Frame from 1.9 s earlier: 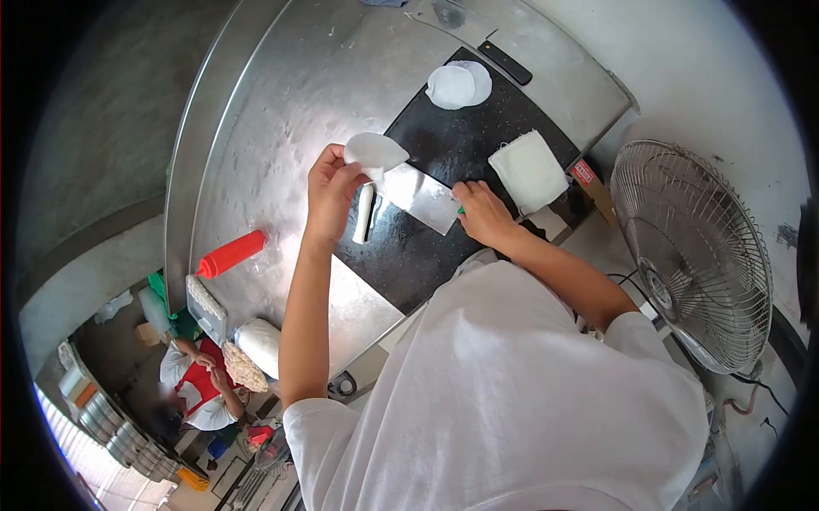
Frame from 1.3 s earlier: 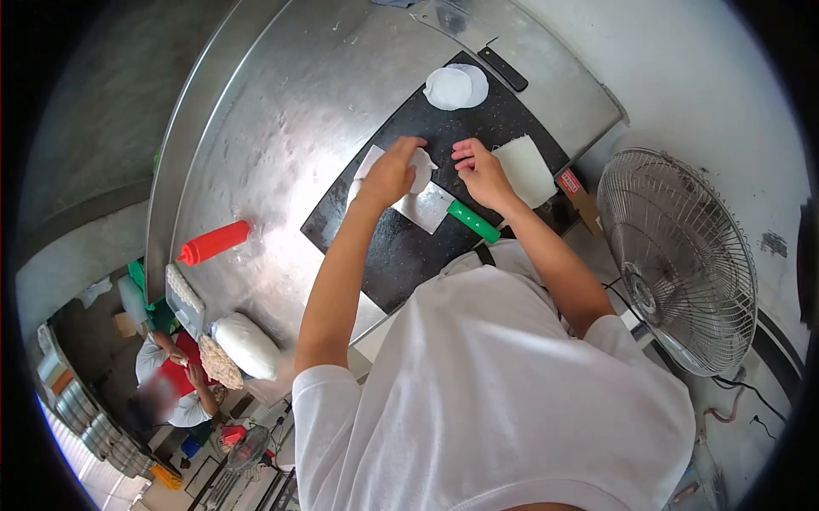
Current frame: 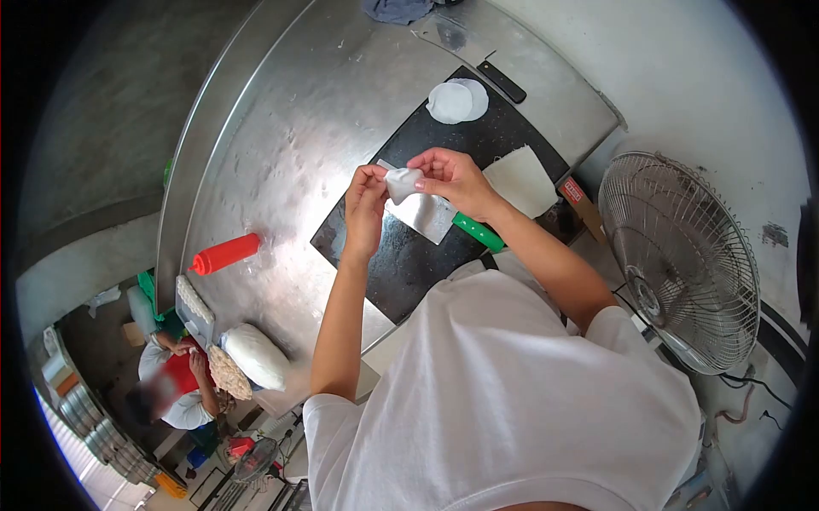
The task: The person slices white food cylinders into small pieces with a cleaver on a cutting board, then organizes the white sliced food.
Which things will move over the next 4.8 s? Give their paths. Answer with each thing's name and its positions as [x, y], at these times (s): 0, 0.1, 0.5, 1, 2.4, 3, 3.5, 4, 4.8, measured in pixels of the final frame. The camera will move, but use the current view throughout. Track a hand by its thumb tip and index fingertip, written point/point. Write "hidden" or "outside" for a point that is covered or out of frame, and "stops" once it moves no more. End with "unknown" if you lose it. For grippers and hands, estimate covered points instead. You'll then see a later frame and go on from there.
cleaver with green handle: [435, 217] [435, 217] [435, 217] [435, 217] [432, 214] [441, 203] [380, 243] [382, 254] [524, 260]
white dough cylinder: [361, 212] [361, 212] [361, 212] [361, 212] [361, 212] [361, 212] [347, 231] [367, 220] [367, 220]
white dough piece: [403, 184] [405, 191] [424, 192] [428, 179] [441, 106] [438, 114] stops
white dough piece: hidden hidden hidden hidden hidden hidden hidden [342, 262] [422, 268]
left hand: [377, 176]/[385, 170] [383, 183]/[385, 169] [402, 184]/[406, 182] [397, 174]/[407, 173] [437, 109]/[417, 94] [330, 192]/[328, 182] [353, 252]/[346, 246] [345, 261]/[336, 258] [417, 270]/[424, 249]
right hand: [416, 184]/[408, 166] [415, 188]/[405, 172] [428, 193]/[421, 179] [436, 176]/[437, 164] [469, 239]/[465, 208] [477, 230]/[478, 216] [404, 255]/[412, 248] [400, 283]/[410, 276] [519, 291]/[517, 292]

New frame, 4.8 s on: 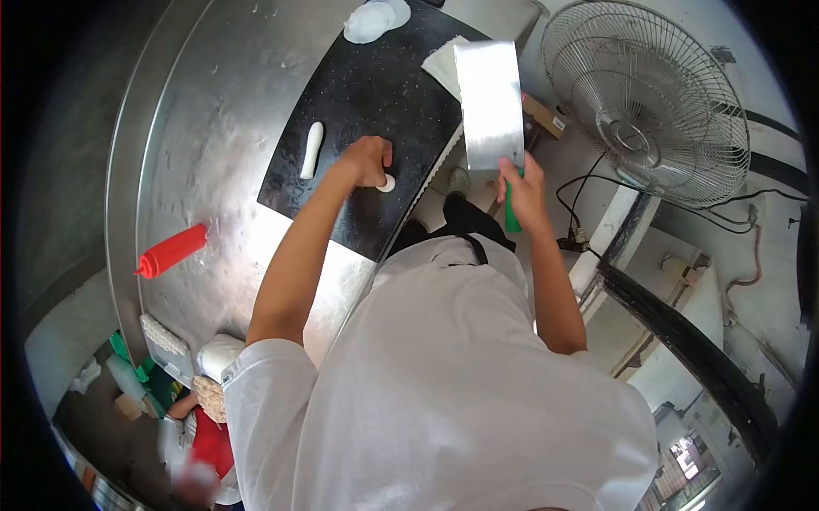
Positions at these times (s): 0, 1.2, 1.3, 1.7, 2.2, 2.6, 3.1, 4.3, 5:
cleaver with green handle: [494, 125] [483, 105] [497, 128] [460, 202] [413, 183] [407, 201] [406, 202] [432, 165] [428, 149]
left hand: [381, 187]/[382, 162] [431, 152]/[414, 121] [411, 113]/[394, 87] [402, 124]/[369, 92] [422, 159]/[406, 106] [424, 184]/[428, 125] [426, 189]/[440, 131] [446, 155]/[440, 97] [439, 133]/[440, 80]
right hand: [502, 153]/[500, 161] [494, 122]/[495, 145] [501, 149]/[501, 167] [459, 229]/[477, 226] [422, 212]/[439, 185] [406, 233]/[433, 207] [404, 233]/[433, 204] [443, 199]/[465, 167] [442, 182]/[460, 148]

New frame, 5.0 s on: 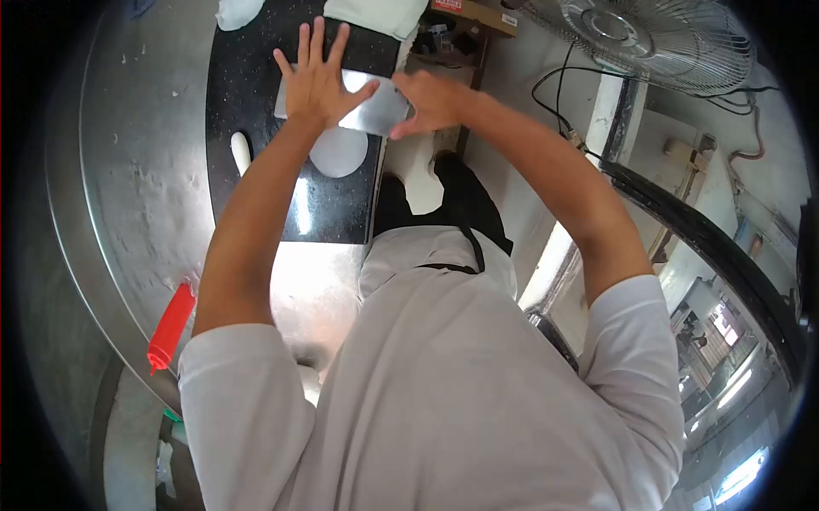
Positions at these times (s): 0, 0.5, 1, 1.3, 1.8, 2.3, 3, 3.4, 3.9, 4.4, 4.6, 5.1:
cleaver with green handle: [369, 105] [359, 125] [358, 52] [367, 132] [379, 197] [358, 145] [350, 101] [345, 74] [261, 99] [263, 158] [264, 172] [427, 108]
white dough cylinder: [241, 152] [241, 152] [241, 152] [241, 152] [241, 152] [241, 152] [241, 152] [241, 152] [244, 169] [241, 167] [242, 156] [242, 156]
white dough piece: [339, 148] [339, 148] [339, 148] [337, 158] [323, 142] [256, 2] [245, 32] [229, 15] stops
white dough piece: hidden hidden hidden hidden hidden hidden hidden hidden hidden hidden [233, 224] [332, 180]
left hand: [375, 81]/[350, 23] [371, 107]/[360, 45] [345, 123]/[376, 87] [329, 139]/[350, 127] [312, 150]/[307, 139] outside [249, 2]/outside [204, 29]/[189, 23] [260, 190]/[239, 191] [250, 203]/[239, 202] [243, 209]/[231, 211] [340, 176]/[331, 165]
right hand: [400, 137]/[407, 88] [382, 159]/[395, 114] [374, 93]/[389, 73] [381, 164]/[389, 138] [407, 225]/[417, 200] [398, 154]/[403, 132] [399, 89]/[393, 73] [390, 60]/[382, 47] [297, 82]/[289, 68] [297, 146]/[289, 129] [299, 171]/[295, 150] [443, 141]/[448, 136]

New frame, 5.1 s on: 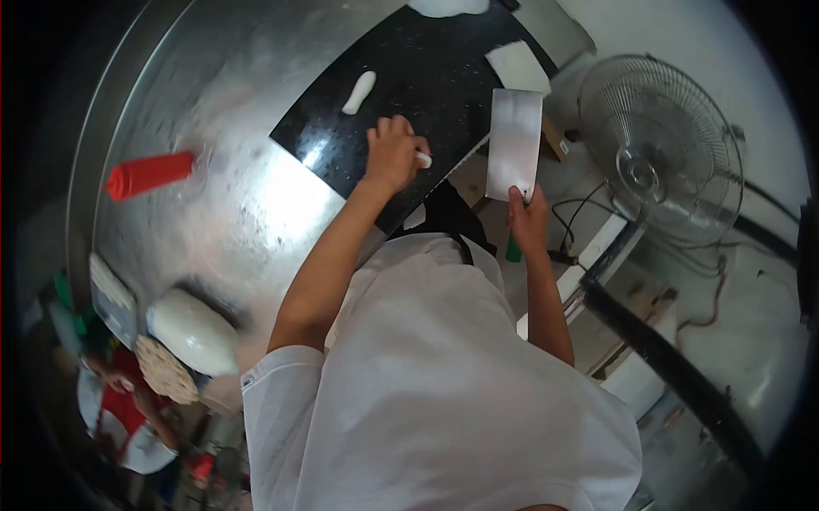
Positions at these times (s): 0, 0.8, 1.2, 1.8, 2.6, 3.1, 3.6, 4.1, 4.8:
cleaver with green handle: [514, 160] [545, 99] [538, 86] [537, 179] [448, 169] [443, 174] [442, 181] [446, 173] [476, 141]
left hand: [420, 164]/[422, 150] [480, 152]/[469, 96] [484, 159]/[462, 114] [491, 92]/[479, 72] [455, 152]/[453, 97] [464, 154]/[474, 97] [461, 180]/[489, 130] [466, 173]/[487, 119] [490, 137]/[506, 86]
right hand: [512, 186]/[513, 187] [554, 114]/[536, 126] [546, 97]/[536, 115] [532, 195]/[526, 215] [449, 197]/[469, 174] [434, 201]/[461, 178] [430, 213]/[457, 194] [442, 210]/[466, 182] [479, 176]/[496, 146]

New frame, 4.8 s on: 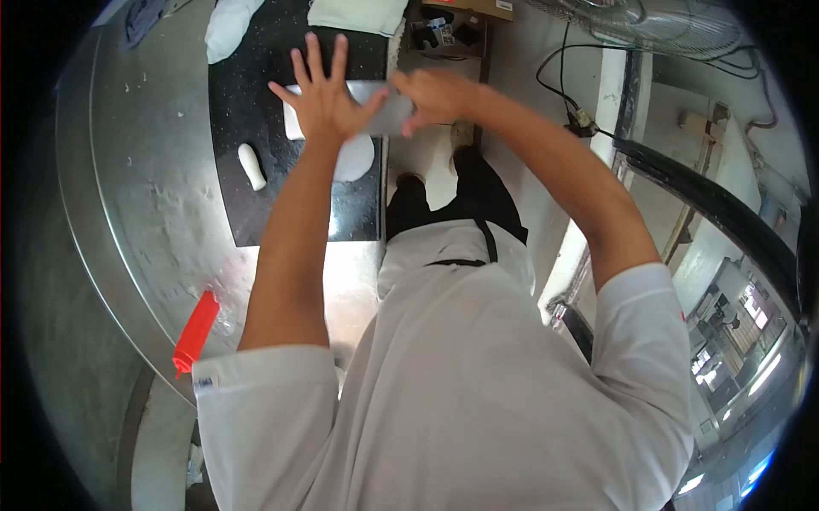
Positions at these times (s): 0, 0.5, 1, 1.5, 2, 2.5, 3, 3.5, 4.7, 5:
cleaver with green handle: [374, 109] [366, 94] [364, 98] [346, 76] [370, 143] [389, 208] [370, 140] [296, 104] [426, 113] [463, 133]
white dough piece: [352, 156] [352, 156] [352, 156] [352, 156] [344, 161] [305, 129] [217, 49] stops
left hand: [385, 90]/[345, 37] [375, 77]/[342, 26] [372, 80]/[338, 21] [342, 70]/[318, 11] [324, 150]/[344, 136] [293, 131]/[290, 118] [212, 57]/[202, 65] [241, 191]/[232, 181] [349, 180]/[343, 169] [344, 182]/[334, 157]
right hand: [408, 136]/[402, 90] [399, 117]/[395, 70] [391, 121]/[392, 76] [367, 88]/[371, 53] [386, 173]/[387, 138] [422, 235]/[424, 203] [413, 142]/[403, 116] [337, 88]/[325, 73] [442, 149]/[457, 132] [463, 172]/[478, 162]

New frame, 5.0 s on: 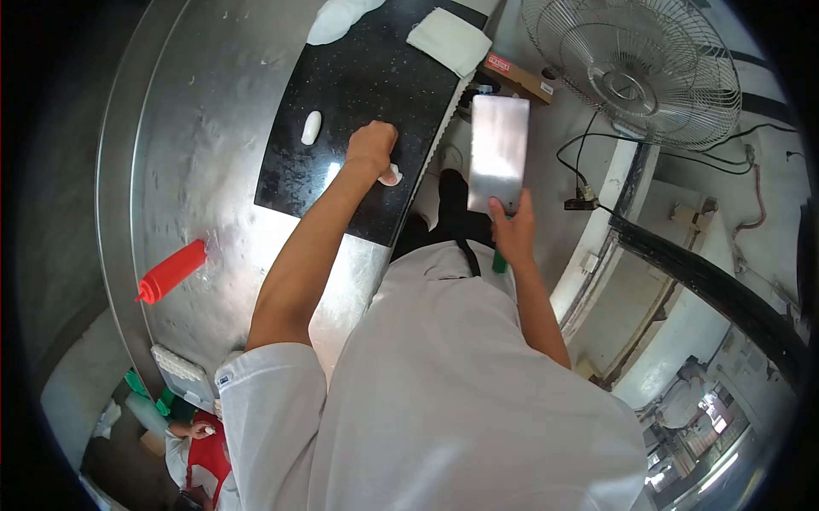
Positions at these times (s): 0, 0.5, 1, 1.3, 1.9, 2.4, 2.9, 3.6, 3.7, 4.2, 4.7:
cleaver with green handle: [498, 169] [497, 106] [461, 55] [463, 62] [493, 185] [411, 180] [405, 163] [418, 182] [421, 158] [425, 141] [437, 134]
left hand: [384, 179]/[384, 155] [453, 153]/[430, 109] [444, 151]/[412, 115] [443, 143]/[403, 114] [437, 148]/[412, 112] [420, 171]/[397, 122] [422, 147]/[414, 87] [436, 174]/[441, 112] [440, 150]/[432, 90] [442, 131]/[425, 74] [446, 120]/[421, 65]
right hand: [490, 200]/[502, 197] [504, 131]/[513, 129] [465, 62]/[479, 64] [466, 69]/[480, 73] [491, 201]/[502, 203] [430, 204]/[434, 172] [415, 195]/[431, 158] [421, 210]/[444, 181] [427, 193]/[448, 163] [438, 173]/[453, 135] [448, 164]/[453, 121]

